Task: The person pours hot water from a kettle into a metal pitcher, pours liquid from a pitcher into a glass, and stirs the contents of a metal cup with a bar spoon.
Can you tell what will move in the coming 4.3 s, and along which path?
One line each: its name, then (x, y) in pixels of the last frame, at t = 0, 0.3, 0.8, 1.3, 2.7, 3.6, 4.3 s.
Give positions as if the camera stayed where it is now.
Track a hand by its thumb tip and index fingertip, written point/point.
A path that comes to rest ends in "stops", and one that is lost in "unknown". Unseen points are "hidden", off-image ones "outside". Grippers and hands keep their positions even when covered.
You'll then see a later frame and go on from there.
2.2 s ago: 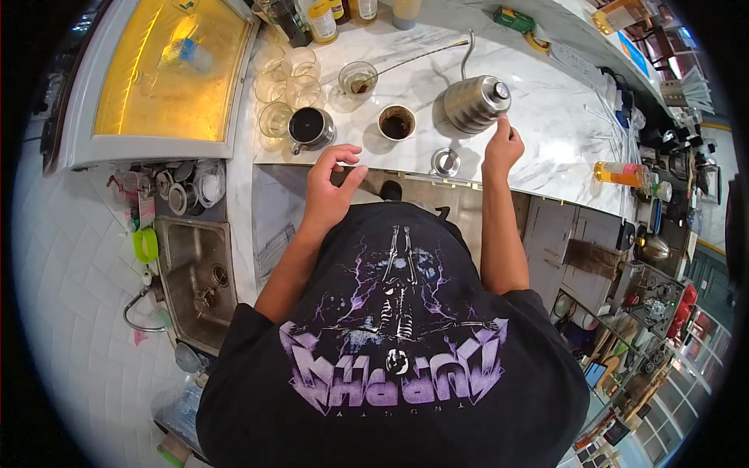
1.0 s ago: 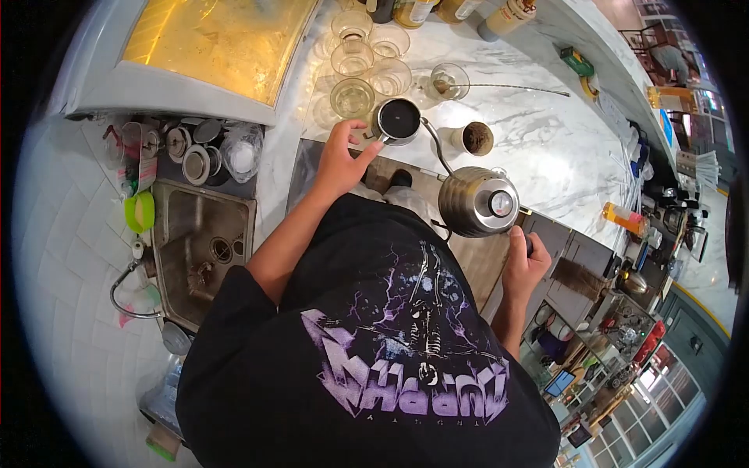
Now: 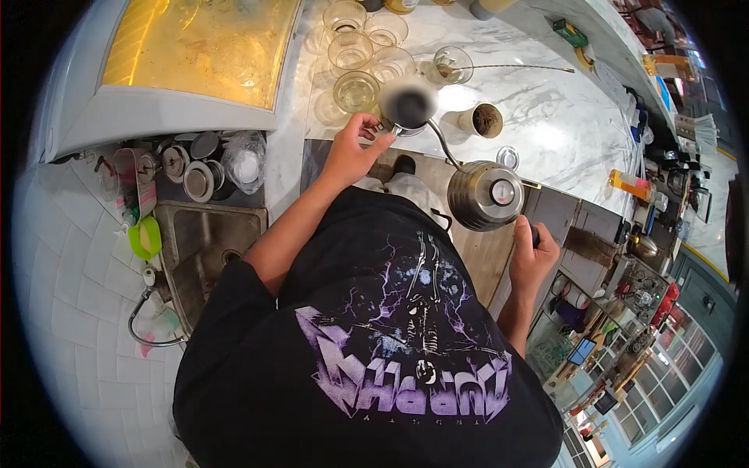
steel gooseneck kettle: (485, 195) (493, 200) (492, 201) (484, 197) (477, 193) (476, 193) (525, 193)
right hand: (522, 218)/(525, 242) (532, 226)/(532, 250) (530, 227)/(532, 253) (522, 221)/(522, 243) (517, 217)/(517, 237) (514, 215)/(515, 236) (565, 236)/(556, 253)

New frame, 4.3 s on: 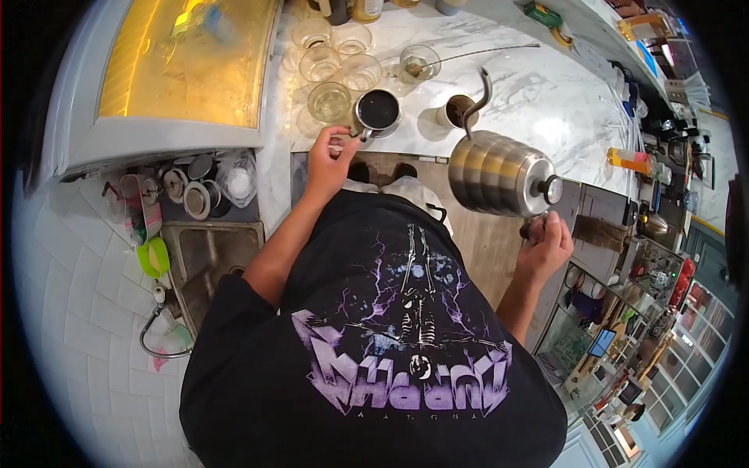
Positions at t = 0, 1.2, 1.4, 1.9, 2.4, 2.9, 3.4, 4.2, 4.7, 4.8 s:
steel gooseneck kettle: (501, 174) (525, 120) (521, 111) (507, 105) stops
left hand: (359, 143)/(351, 134) (368, 146)/(352, 140) (369, 147)/(354, 141) (368, 145)/(356, 142) (364, 144)/(346, 136) (346, 144)/(342, 135) (346, 140)/(346, 132) (365, 146)/(366, 145) (374, 151)/(375, 152) (374, 151)/(375, 152)
right hand: (551, 214)/(544, 233) (557, 132)/(558, 151) (554, 122)/(556, 139) (541, 109)/(543, 124) (536, 102)/(538, 114) (485, 119)/(487, 113) (370, 134)/(377, 149) (387, 137)/(381, 149) (398, 135)/(392, 151) (399, 136)/(392, 151)

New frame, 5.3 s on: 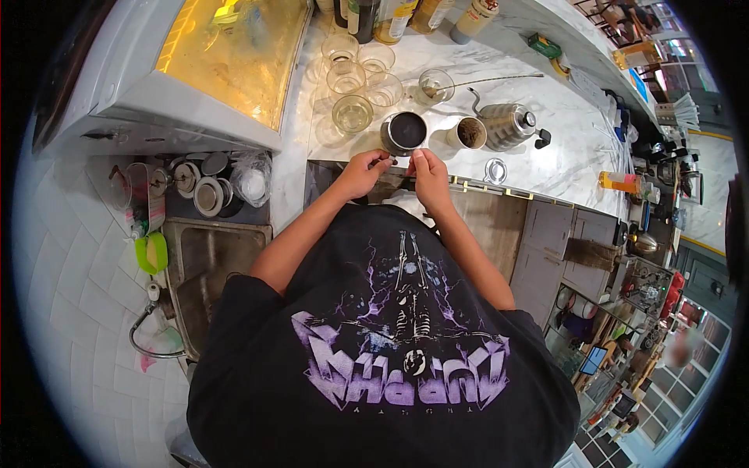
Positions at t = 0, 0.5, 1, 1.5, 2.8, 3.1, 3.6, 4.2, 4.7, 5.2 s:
metal drip filter cup with dark contents: (406, 131) (414, 127) (424, 121) (409, 128) stops
right hand: (416, 151)/(410, 166) (425, 150)/(417, 163) (437, 143)/(427, 158) (422, 149)/(415, 164) stops

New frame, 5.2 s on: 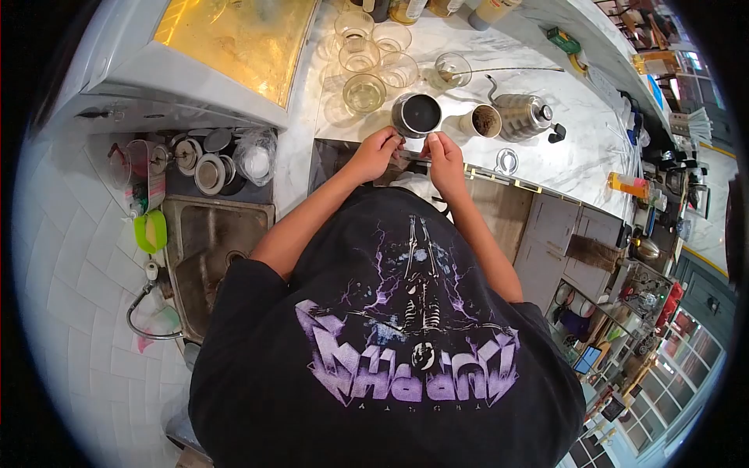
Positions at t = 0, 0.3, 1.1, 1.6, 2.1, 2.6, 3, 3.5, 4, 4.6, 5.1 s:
metal drip filter cup with dark contents: (420, 113) (419, 113) (420, 112) (422, 70) (404, 56) (401, 61) stops
small metal pitcher with spout: (403, 121) (401, 121) (403, 119) (409, 121) (408, 121) (403, 124) (392, 131) (349, 129) (317, 120) (312, 127) (320, 125)
left hand: (398, 138)/(402, 144) (398, 138)/(402, 143) (397, 140)/(401, 144) (394, 143)/(397, 150) (392, 141)/(395, 148) (384, 141)/(387, 148) (371, 148)/(375, 156) (327, 153)/(335, 161) (299, 147)/(310, 153) (300, 159)/(310, 163) (307, 155)/(316, 157)
right hand: (431, 135)/(424, 149) (432, 135)/(425, 148) (434, 134)/(428, 149) (439, 90)/(433, 106) (423, 70)/(421, 85) (421, 76)/(419, 89) (423, 79)/(418, 81) (395, 120)/(407, 104) (355, 116)/(386, 89) (352, 120)/(371, 82) (354, 120)/(366, 79)

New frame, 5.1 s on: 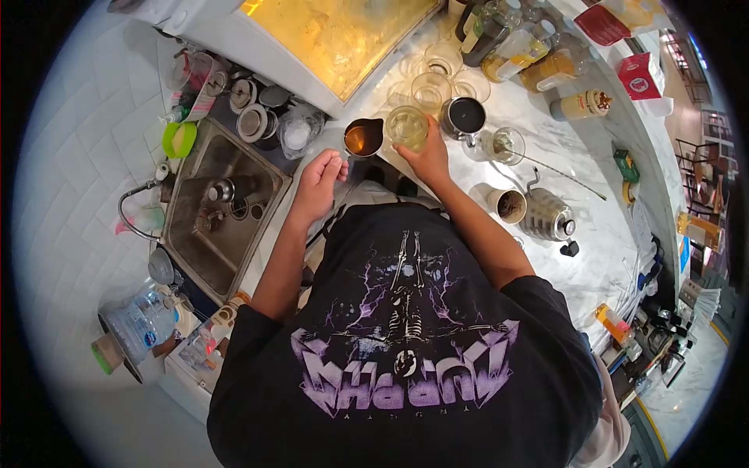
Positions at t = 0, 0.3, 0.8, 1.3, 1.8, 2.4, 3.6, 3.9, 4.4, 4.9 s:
small metal pitcher with spout: (363, 138) (371, 136) (375, 140) (379, 137) (382, 138) (380, 139) (374, 137) stops
left hand: (338, 159)/(345, 164) (345, 155)/(351, 160) (349, 152)/(352, 162) (353, 148)/(354, 157) (359, 144)/(357, 154) (357, 142)/(354, 151) (355, 140)/(352, 147) (356, 141)/(353, 150) (358, 139)/(356, 143) (360, 134)/(353, 142)

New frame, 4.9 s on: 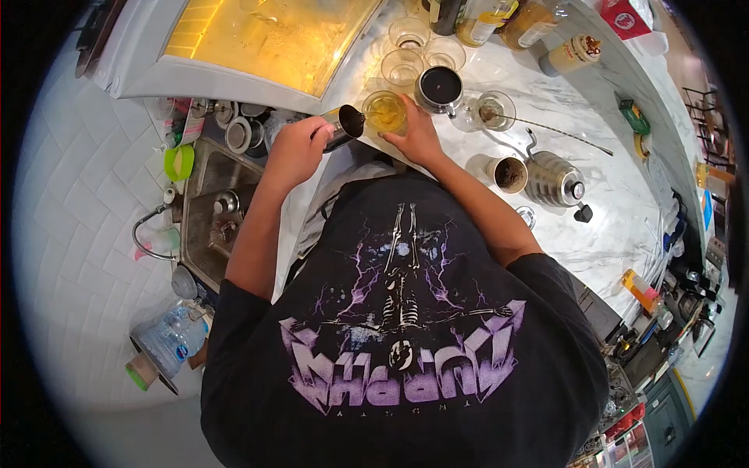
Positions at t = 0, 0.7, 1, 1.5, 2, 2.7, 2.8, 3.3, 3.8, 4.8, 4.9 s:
drinking glass with yellowish drink: (384, 112) (383, 112) (384, 112) (384, 112) (385, 112) (385, 112) (385, 112) (386, 112) (386, 112) (377, 96) (377, 94)
left hand: (327, 128)/(325, 136) (336, 128)/(332, 132) (340, 125)/(335, 128) (339, 125)/(333, 125) (340, 124)/(335, 126) (341, 122)/(335, 127) (340, 124)/(335, 125) (345, 122)/(338, 125) (330, 132)/(330, 139) (317, 135)/(324, 144) (320, 131)/(327, 140)
right hand: (384, 134)/(402, 94) (383, 134)/(403, 94) (382, 136)/(402, 94) (382, 135)/(402, 93) (384, 135)/(402, 95) (383, 135)/(402, 94) (382, 135)/(402, 94) (383, 134)/(404, 94) (383, 134)/(402, 94) (377, 120)/(394, 92) (386, 121)/(402, 96)

